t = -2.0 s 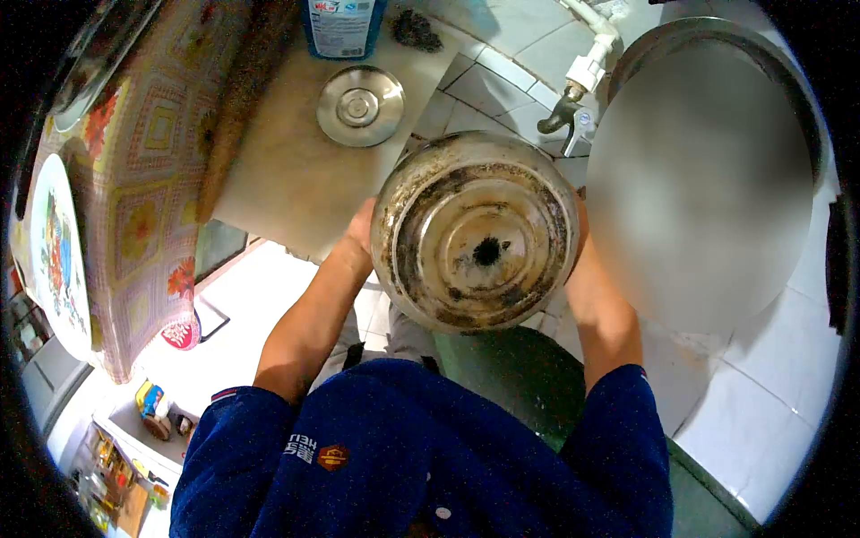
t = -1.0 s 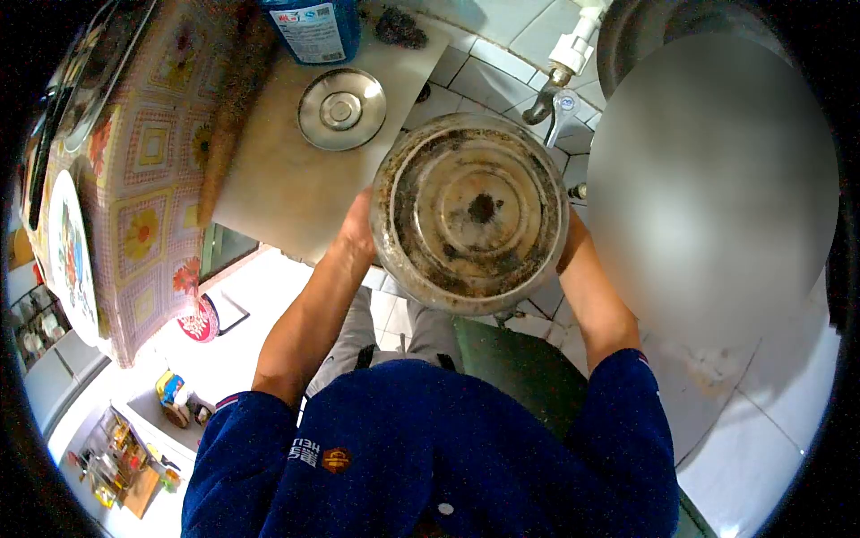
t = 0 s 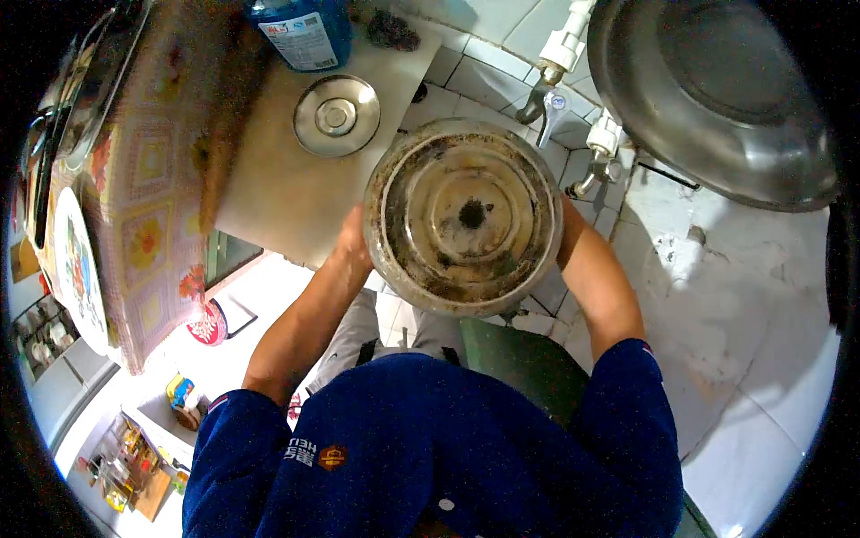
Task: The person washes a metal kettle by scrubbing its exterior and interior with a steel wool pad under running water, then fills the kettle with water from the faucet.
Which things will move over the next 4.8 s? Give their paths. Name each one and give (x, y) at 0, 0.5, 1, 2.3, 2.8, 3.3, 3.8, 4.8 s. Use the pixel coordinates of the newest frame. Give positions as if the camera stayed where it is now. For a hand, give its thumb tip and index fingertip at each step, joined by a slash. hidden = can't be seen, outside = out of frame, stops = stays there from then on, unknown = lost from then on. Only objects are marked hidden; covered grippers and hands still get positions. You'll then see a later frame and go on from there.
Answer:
metal kettle with black handle: (464, 218) (455, 230) (441, 262) (499, 227) (509, 208) (499, 196) stops
left hand: (374, 188)/(403, 183) (368, 203)/(397, 198) (362, 210)/(389, 215) (462, 270)/(495, 235) (481, 236)/(495, 222) (476, 222)/(482, 208) (480, 217)/(487, 197) (415, 258)/(425, 239)
right hand: (502, 189)/(492, 193) (502, 200)/(491, 202) (504, 195)/(494, 192) (566, 279)/(566, 264) (562, 249)/(551, 245) (535, 229)/(525, 225) (533, 241)/(527, 231) (606, 210)/(608, 212)

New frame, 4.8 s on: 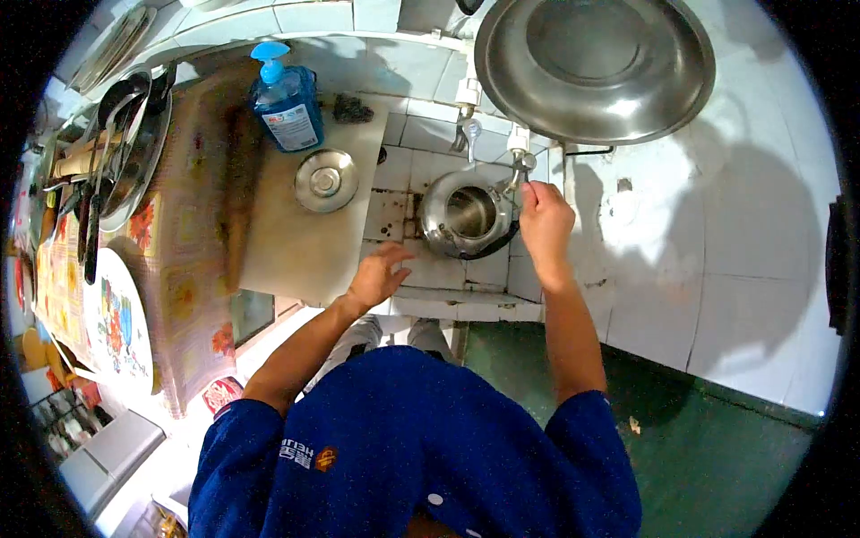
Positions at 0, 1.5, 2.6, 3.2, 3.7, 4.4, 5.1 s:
metal faucet lever handle: (524, 176) (534, 165) stops
left hand: (407, 273)/(411, 256) (394, 283)/(389, 267) (349, 286)/(345, 272) (352, 286)/(346, 272) (353, 288)/(348, 273) (363, 283)/(357, 267) (356, 269)/(351, 258)
right hand: (528, 187)/(531, 188) (555, 180)/(556, 177) stops

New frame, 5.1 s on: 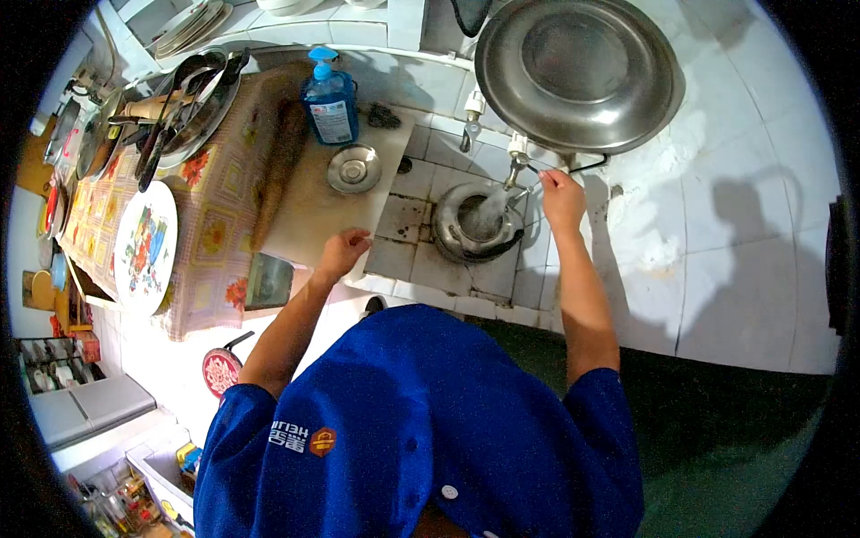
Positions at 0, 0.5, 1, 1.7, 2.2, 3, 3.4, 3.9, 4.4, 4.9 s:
left hand: (368, 244)/(365, 236) (353, 221)/(355, 221) (351, 227)/(353, 226) (353, 240)/(354, 238) (353, 243)/(354, 240) (356, 233)/(357, 230) (355, 232)/(357, 229) (353, 245)/(354, 242) (363, 250)/(363, 247) (366, 244)/(366, 242)
right hand: (542, 173)/(545, 175) (542, 173)/(545, 176) (542, 174)/(547, 175) (544, 172)/(547, 170) (542, 173)/(546, 173) (543, 172)/(545, 174) (541, 172)/(545, 174) (495, 238)/(506, 248) (488, 248)/(514, 242) (499, 253)/(521, 250)

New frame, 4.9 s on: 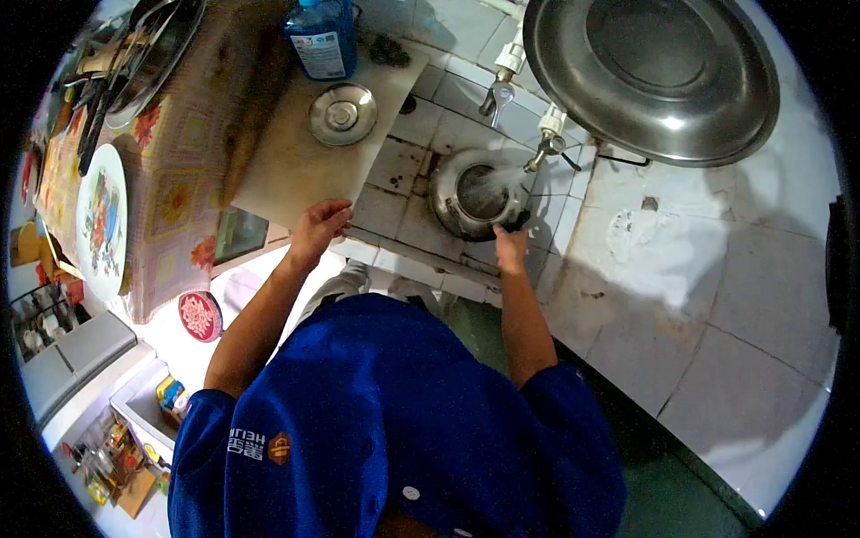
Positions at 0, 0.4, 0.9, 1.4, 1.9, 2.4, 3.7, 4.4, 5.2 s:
left hand: (347, 211)/(349, 206) (356, 208)/(358, 202) (350, 207)/(355, 202) (352, 209)/(357, 204) (352, 209)/(356, 205) (352, 212)/(355, 205) (360, 219)/(363, 210) (371, 220)/(375, 212) (370, 213)/(374, 207)
right hand: (501, 226)/(524, 226) (571, 174)/(578, 166) (567, 182)/(565, 176) (565, 185)/(565, 178) (513, 242)/(510, 248) (498, 254)/(496, 260) (499, 262)/(500, 262) (510, 261)/(509, 265) (506, 260)/(506, 259)

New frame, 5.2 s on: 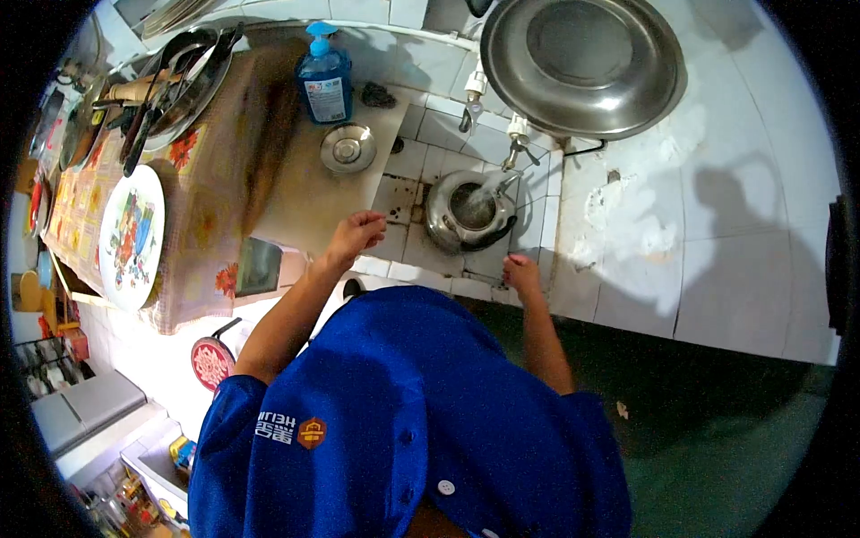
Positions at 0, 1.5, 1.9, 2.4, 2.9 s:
left hand: (382, 222)/(384, 219) (391, 230)/(393, 225) (402, 233)/(400, 222) (411, 238)/(410, 227) (403, 237)/(402, 224)
right hand: (503, 260)/(504, 261) (505, 264)/(507, 266) (503, 261)/(506, 261) (522, 234)/(525, 234) (528, 257)/(533, 253)

